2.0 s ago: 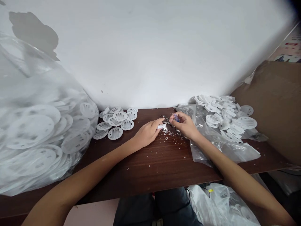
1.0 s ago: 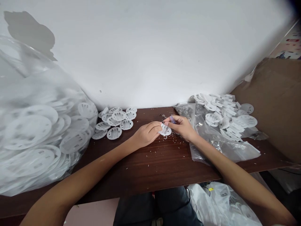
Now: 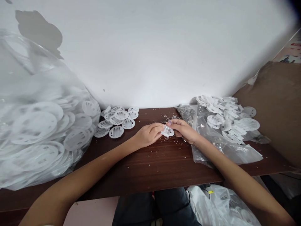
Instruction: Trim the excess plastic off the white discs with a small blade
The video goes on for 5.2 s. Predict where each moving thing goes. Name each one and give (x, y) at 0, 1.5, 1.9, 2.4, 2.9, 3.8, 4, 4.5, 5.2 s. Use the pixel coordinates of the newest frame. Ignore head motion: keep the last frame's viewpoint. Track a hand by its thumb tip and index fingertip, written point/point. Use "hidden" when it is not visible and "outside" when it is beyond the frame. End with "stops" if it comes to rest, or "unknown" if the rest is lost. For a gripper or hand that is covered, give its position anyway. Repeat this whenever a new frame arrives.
small purple-handled blade: (170, 124) (172, 128) (164, 139) (164, 148) (162, 153) (177, 122) (177, 118) hidden hidden
white slotted plastic disc: (167, 131) (159, 129) (151, 141) (154, 149) (153, 151) (156, 122) (151, 119) hidden hidden
left hand: (161, 133)/(165, 130) (158, 134)/(159, 129) (150, 146)/(153, 141) (149, 154)/(153, 153) (155, 163)/(156, 143) (157, 116)/(157, 116) (151, 113)/(151, 113) (114, 105)/(113, 105) (169, 124)/(171, 122)
right hand: (167, 124)/(170, 127) (165, 131)/(164, 130) (161, 141)/(158, 142) (164, 148)/(159, 152) (164, 148)/(159, 149) (176, 120)/(172, 110) (177, 118)/(175, 108) (202, 106)/(207, 104) (212, 102)/(212, 100)

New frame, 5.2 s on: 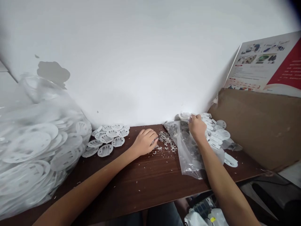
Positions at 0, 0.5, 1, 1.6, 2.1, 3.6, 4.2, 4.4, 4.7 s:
small purple-handled blade: hidden (172, 127) (165, 133) (161, 141) (165, 135) (165, 135) (170, 131) (169, 133) (166, 134)
white slotted plastic disc: (187, 117) (160, 127) (151, 132) (147, 129) (152, 132) (155, 136) (158, 134) (157, 131) (155, 132)
left hand: (156, 140)/(158, 137) (147, 128)/(151, 127) (151, 131)/(152, 130) (146, 130)/(146, 125) (154, 139)/(152, 128) (156, 143)/(157, 132) (153, 134)/(158, 128) (155, 130)/(158, 130) (155, 132)/(156, 134)
right hand: (191, 118)/(192, 117) (166, 124)/(166, 129) (162, 131)/(159, 130) (162, 140)/(159, 138) (164, 135)/(160, 133) (160, 133)/(157, 132) (160, 130)/(159, 131) (160, 131)/(160, 130) (158, 133)/(158, 132)

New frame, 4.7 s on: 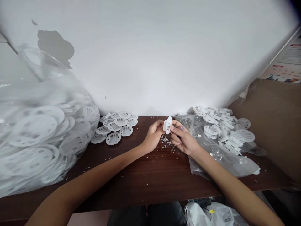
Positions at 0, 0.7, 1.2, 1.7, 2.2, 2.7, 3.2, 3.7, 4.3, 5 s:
small purple-handled blade: (180, 129) (179, 130) (177, 132) (177, 131) (177, 131) (177, 131) (180, 131) (173, 128) (170, 129) (168, 131)
white slotted plastic disc: (167, 125) (165, 126) (164, 126) (166, 126) (166, 126) (166, 127) (165, 127) (161, 125) stops
left hand: (168, 125)/(168, 127) (165, 125)/(165, 129) (165, 126)/(163, 128) (166, 125)/(165, 128) (166, 126)/(165, 126) (166, 125)/(165, 127) (163, 118)/(168, 122) (166, 127)/(164, 120) (166, 128)/(164, 119) (164, 130)/(165, 123)
right hand: (171, 127)/(171, 125) (169, 128)/(168, 127) (168, 130)/(168, 129) (168, 130)/(167, 128) (167, 129)/(167, 129) (167, 129)/(168, 129) (175, 129)/(170, 126) (172, 129)/(169, 127) (169, 129)/(171, 130) (168, 132)/(170, 134)

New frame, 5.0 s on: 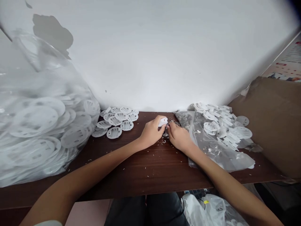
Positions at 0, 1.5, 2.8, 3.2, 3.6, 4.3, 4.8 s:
small purple-handled blade: (168, 127) (168, 127) (174, 124) (174, 123) (174, 121) (171, 123) (171, 124)
white slotted plastic disc: (162, 122) (156, 119) (167, 129) (167, 129) (167, 130) (169, 132) (168, 134)
left hand: (164, 126)/(166, 118) (158, 122)/(158, 115) (164, 132)/(166, 124) (164, 132)/(166, 125) (164, 133)/(166, 125) (164, 133)/(168, 128) (165, 133)/(169, 131)

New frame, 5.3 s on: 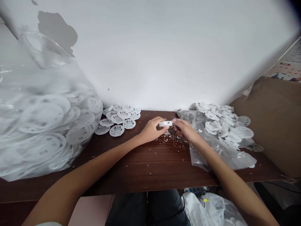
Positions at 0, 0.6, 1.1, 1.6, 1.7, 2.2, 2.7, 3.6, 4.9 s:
small purple-handled blade: (174, 121) (170, 124) (169, 125) (166, 126) (167, 124) (174, 122) (168, 125) (166, 128) (209, 126)
white slotted plastic disc: (166, 124) (161, 118) (161, 120) (162, 122) (163, 122) (161, 117) (159, 117) (137, 108) (138, 115)
left hand: (167, 128)/(167, 124) (165, 122)/(164, 121) (166, 123)/(165, 122) (167, 127)/(165, 127) (168, 127)/(166, 126) (166, 122)/(163, 115) (164, 121)/(161, 115) (134, 112)/(143, 102) (140, 137)/(143, 130)
right hand: (172, 120)/(174, 126) (170, 126)/(168, 125) (170, 127)/(168, 125) (171, 128)/(167, 124) (171, 127)/(168, 123) (173, 123)/(172, 120) (168, 126)/(169, 127) (168, 128)/(167, 128) (208, 127)/(210, 127)

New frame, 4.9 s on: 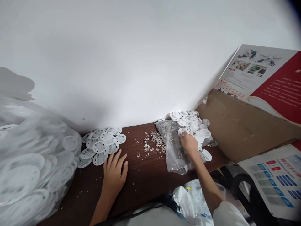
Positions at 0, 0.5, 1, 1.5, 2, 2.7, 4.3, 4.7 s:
small purple-handled blade: (182, 135) (156, 159) (148, 144) (149, 136) (147, 137) stops
white slotted plastic disc: (183, 132) (151, 143) (136, 138) (138, 140) (139, 141) stops
left hand: (125, 163)/(127, 155) (138, 148)/(141, 143) (134, 134)/(136, 132) (134, 136)/(138, 133) (136, 137)/(140, 135) (137, 138)/(141, 135) stops
right hand: (181, 136)/(183, 135) (159, 152)/(153, 148) (146, 146)/(149, 146) (148, 138)/(145, 136) (144, 138)/(141, 137) (143, 139)/(140, 138) (141, 139)/(141, 140) (142, 137)/(143, 140)

